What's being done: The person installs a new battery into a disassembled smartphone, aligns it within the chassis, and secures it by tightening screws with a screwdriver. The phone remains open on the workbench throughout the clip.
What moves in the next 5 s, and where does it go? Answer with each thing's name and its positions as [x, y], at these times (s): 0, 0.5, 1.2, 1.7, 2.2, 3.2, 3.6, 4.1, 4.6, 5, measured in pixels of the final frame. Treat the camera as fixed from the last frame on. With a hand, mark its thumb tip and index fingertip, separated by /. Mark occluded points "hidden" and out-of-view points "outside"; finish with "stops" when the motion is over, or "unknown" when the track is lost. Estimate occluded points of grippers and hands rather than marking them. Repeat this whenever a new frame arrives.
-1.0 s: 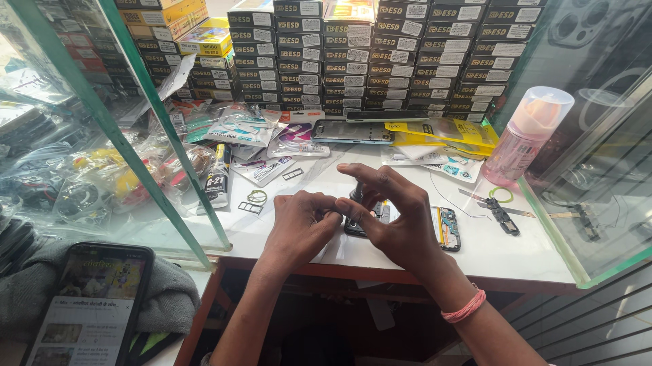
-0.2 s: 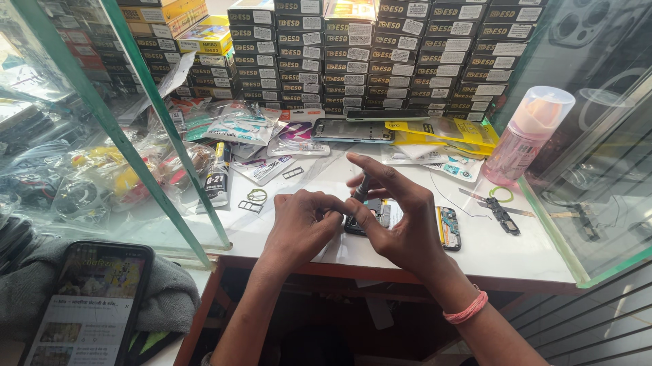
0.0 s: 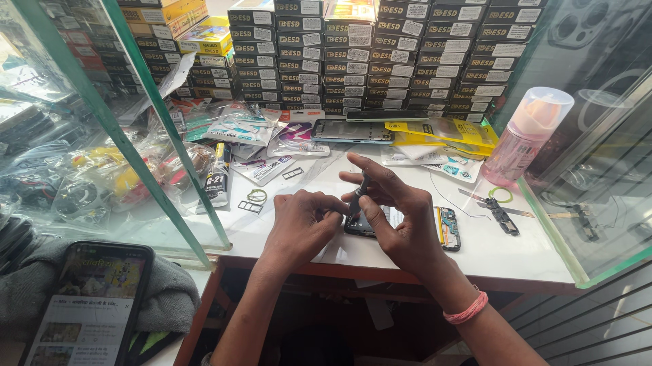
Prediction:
precision screwdriver: [358, 198] [357, 199] [356, 201] [358, 203] [356, 199] [359, 194] [363, 196] [357, 193] [364, 185] [364, 187]
left hand: [340, 213]/[349, 211] [339, 216]/[347, 213] [337, 216]/[347, 213] [335, 216]/[348, 213] [339, 215]/[344, 214] [367, 248]/[355, 174] [367, 247]/[354, 179] [366, 243]/[360, 179] [367, 238]/[353, 195] [367, 222]/[354, 195]
right hand: [359, 199]/[352, 153] [359, 205]/[353, 155] [364, 202]/[354, 157] [352, 204]/[351, 163] [359, 204]/[348, 156] [346, 204]/[350, 159] [343, 210]/[350, 167] [345, 213]/[352, 154] [355, 199]/[364, 148] [357, 198]/[364, 157]

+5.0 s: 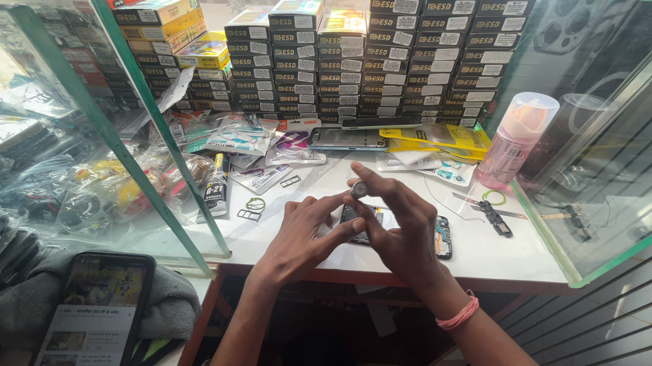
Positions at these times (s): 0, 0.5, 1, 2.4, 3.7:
precision screwdriver: [358, 193] [336, 225] [405, 157] [387, 141] [385, 141]
left hand: [362, 227]/[350, 202] [343, 231]/[342, 201] [370, 257]/[353, 206] [370, 239]/[355, 195] [389, 316]/[386, 304]
right hand: [351, 204]/[357, 165] [352, 226]/[325, 209] [398, 158]/[425, 126] [374, 148]/[390, 114] [374, 147]/[390, 114]

